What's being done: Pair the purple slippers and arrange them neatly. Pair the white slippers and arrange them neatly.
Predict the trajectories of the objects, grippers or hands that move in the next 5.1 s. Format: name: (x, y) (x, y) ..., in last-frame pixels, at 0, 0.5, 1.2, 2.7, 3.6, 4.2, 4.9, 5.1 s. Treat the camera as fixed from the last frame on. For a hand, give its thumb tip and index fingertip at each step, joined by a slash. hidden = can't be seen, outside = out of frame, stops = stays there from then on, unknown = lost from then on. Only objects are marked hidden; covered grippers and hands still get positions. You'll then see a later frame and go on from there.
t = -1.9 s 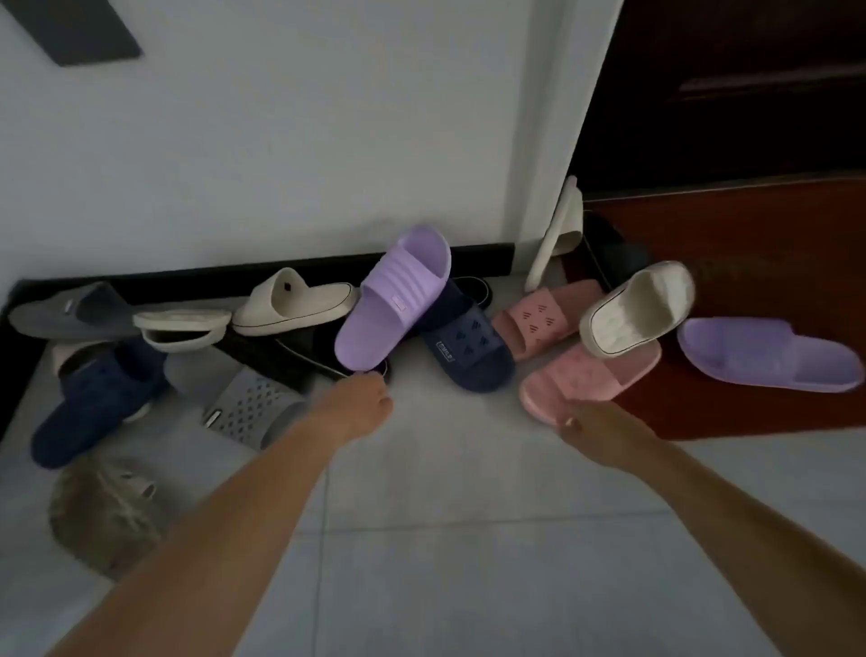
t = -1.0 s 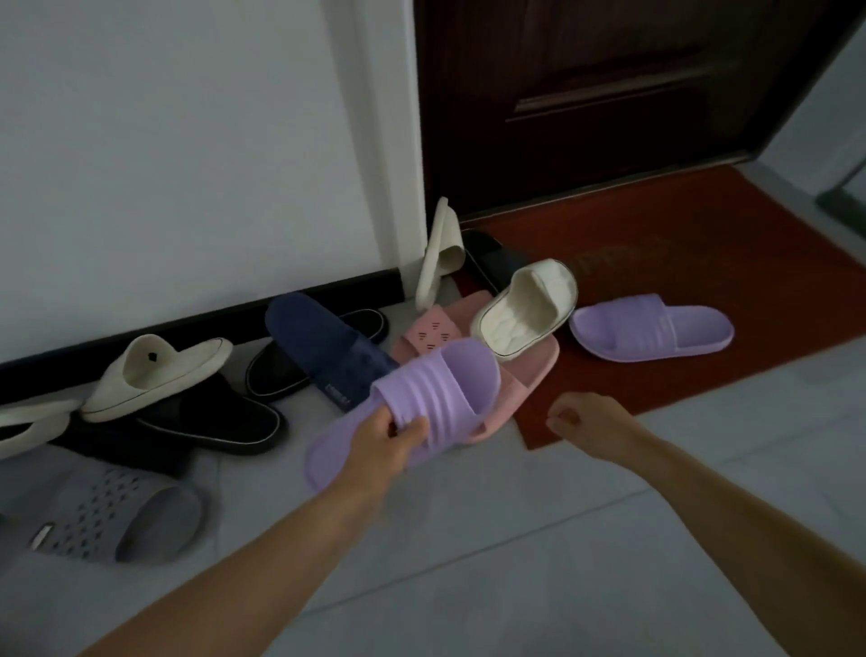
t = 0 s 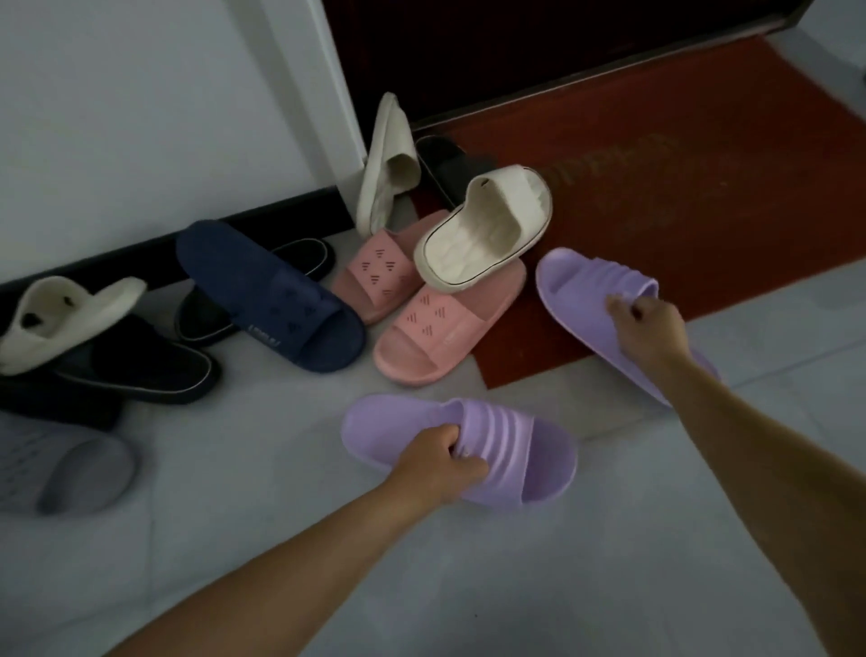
purple slipper: (460, 450) (251, 597) (234, 622) outside hidden hidden (801, 414) (801, 414)
purple slipper: (620, 322) (429, 544) (338, 573) (788, 512) hidden hidden (773, 489) (773, 489)
white slipper with black trim: (386, 163) (386, 163) (386, 163) (386, 163) (391, 145) (402, 162) (341, 358) (376, 471)
white slipper with black trim: (483, 228) (483, 228) (483, 228) (483, 228) (489, 229) (495, 234) (440, 337) (470, 454)
left hand: (481, 458)/(451, 456) (253, 620)/(223, 609) (259, 632)/(292, 581) (684, 465)/(690, 454) (380, 190)/(368, 192) (369, 181)/(381, 189) (330, 454)/(333, 432) (374, 557)/(379, 542)
right hand: (613, 295)/(629, 335) (461, 547)/(483, 544) (298, 622)/(284, 566) (828, 423)/(847, 425) (458, 265)/(490, 263) (478, 271)/(499, 257) (481, 391)/(474, 348) (508, 505)/(497, 467)

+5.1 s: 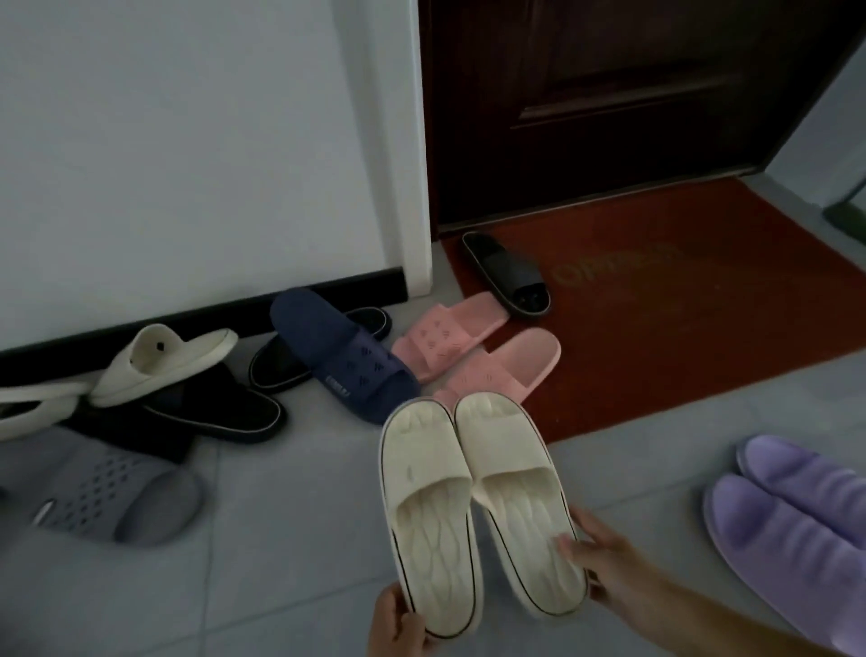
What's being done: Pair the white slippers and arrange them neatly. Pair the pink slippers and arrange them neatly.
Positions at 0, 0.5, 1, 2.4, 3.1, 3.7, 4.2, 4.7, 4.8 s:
white slipper with black trim: (430, 515) (436, 566) (454, 582) outside outside outside stops
white slipper with black trim: (521, 500) (518, 542) (531, 552) outside outside outside stops
pink slipper: (503, 371) (503, 371) (503, 371) (503, 371) (503, 371) (503, 371) (503, 371) (498, 394) (503, 400)
left hand: (424, 603)/(428, 588) (428, 579)/(404, 572) (432, 532)/(430, 517) (717, 449)/(685, 427) outside (723, 390)/(711, 377) (407, 398)/(409, 402) (374, 345)/(359, 348) (382, 348)/(369, 354)
right hand: (554, 552)/(542, 517) (523, 518)/(520, 486) (459, 550)/(438, 484) outside outside (745, 399)/(763, 379) (515, 389)/(516, 380) (473, 364)/(487, 352) (483, 357)/(493, 360)

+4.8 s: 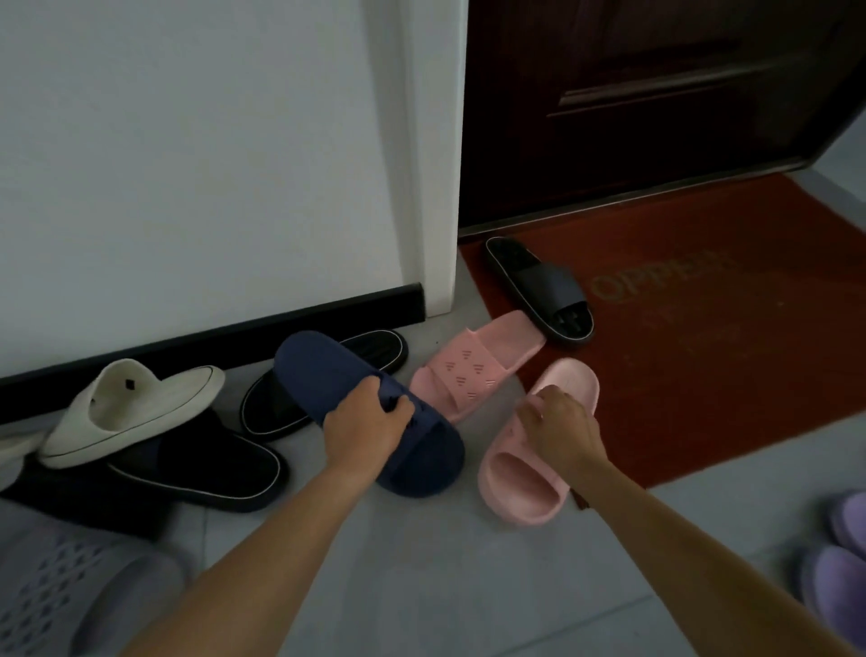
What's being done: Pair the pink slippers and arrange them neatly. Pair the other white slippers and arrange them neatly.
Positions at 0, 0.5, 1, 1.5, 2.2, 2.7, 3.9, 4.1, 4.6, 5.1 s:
pink slipper: (540, 442) (573, 421) (582, 451) (652, 499) outside outside hidden hidden hidden hidden
pink slipper: (476, 364) (476, 364) (484, 360) (541, 501) outside outside hidden hidden hidden hidden
navy blue slipper: (369, 413) (397, 443) (358, 423) stops
left hand: (403, 393)/(388, 403) (423, 416)/(401, 424) (500, 381)/(513, 342) (592, 447)/(571, 449) outside outside (350, 536)/(348, 520) (212, 500)/(213, 473) (1, 455)/outside outside
right hand: (524, 401)/(535, 403) (556, 399)/(564, 400) (564, 420)/(565, 422) (622, 452)/(630, 465) outside outside (503, 535)/(485, 505) (397, 468)/(395, 452) (194, 421)/(212, 405) (153, 439)/(152, 406)

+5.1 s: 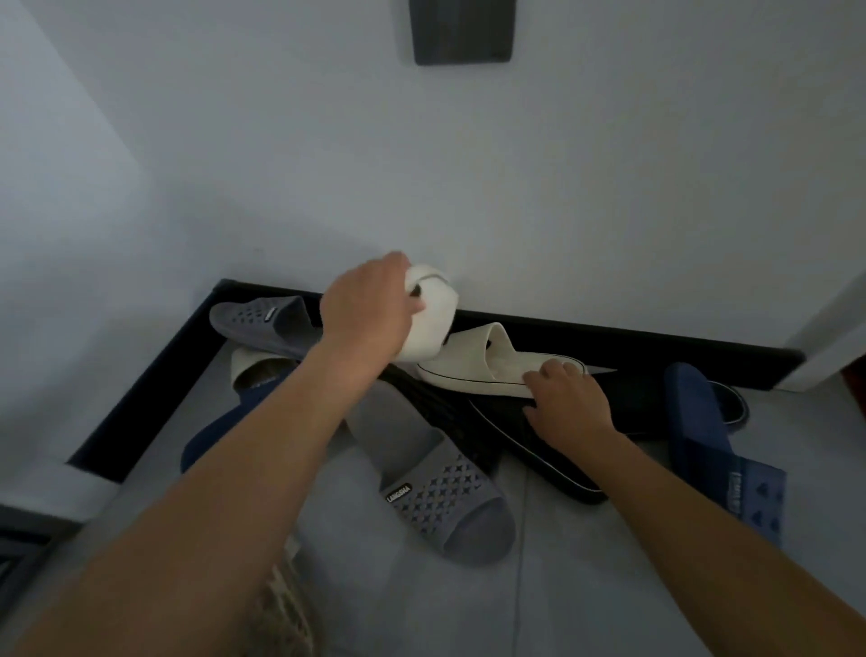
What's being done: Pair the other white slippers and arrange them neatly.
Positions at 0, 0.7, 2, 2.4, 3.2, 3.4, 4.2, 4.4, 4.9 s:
white slipper with black trim: (422, 314) (504, 367) outside outside outside outside hidden hidden hidden
white slipper with black trim: (498, 364) (670, 414) outside outside outside outside hidden hidden hidden
left hand: (421, 292)/(401, 277) (503, 324)/(482, 341) (561, 648)/(537, 543) outside/(607, 602) outside outside unknown
right hand: (528, 400)/(529, 371) (722, 390)/(707, 397) outside outside outside outside unknown

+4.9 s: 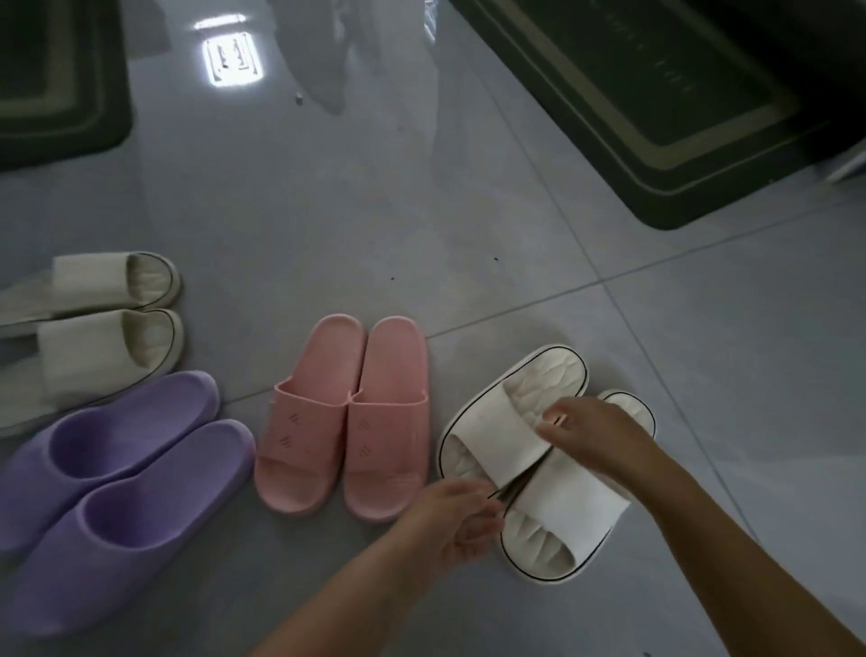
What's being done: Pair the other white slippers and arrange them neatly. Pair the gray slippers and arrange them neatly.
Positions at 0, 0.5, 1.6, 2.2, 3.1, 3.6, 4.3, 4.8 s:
left hand: (487, 500)/(494, 491) outside unknown
right hand: (536, 423)/(546, 424) outside unknown

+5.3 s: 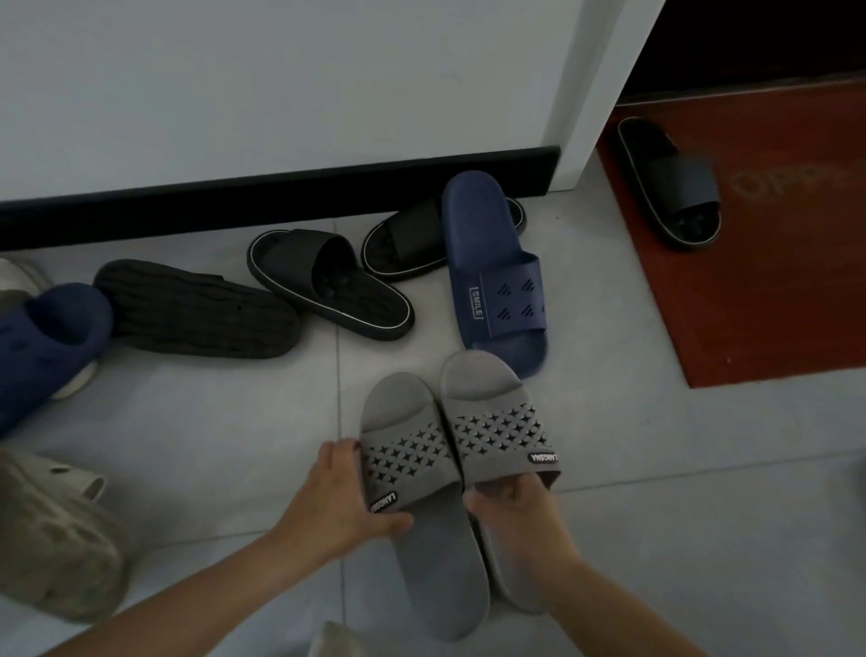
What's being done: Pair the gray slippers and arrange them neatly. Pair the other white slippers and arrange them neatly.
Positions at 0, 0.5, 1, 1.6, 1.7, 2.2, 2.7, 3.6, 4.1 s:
gray perforated slipper: (503, 461) (649, 497) outside (855, 507) stops
gray perforated slipper: (422, 501) (582, 580) outside (798, 615) stops
white slipper with dirty sole: (54, 535) (54, 535) (54, 535) (54, 535) (54, 535) (54, 535) (94, 517) (200, 421) (200, 425)
white slipper with black trim: (16, 284) (16, 284) (16, 284) (16, 284) (16, 284) (16, 284) (16, 284) (6, 300) outside
left hand: (413, 517)/(361, 444) (539, 501)/(536, 416) outside (578, 453)/(568, 461) (485, 461)/(468, 472) (68, 496)/(79, 501) outside/(4, 499) outside/(13, 322) outside
right hand: (463, 492)/(478, 481) (618, 547)/(621, 557) outside/(852, 600) (756, 542)/(764, 529) (692, 538)/(727, 538) (188, 504)/(227, 489) (69, 472)/(102, 489) (163, 429)/(168, 451) (182, 425)/(174, 455)

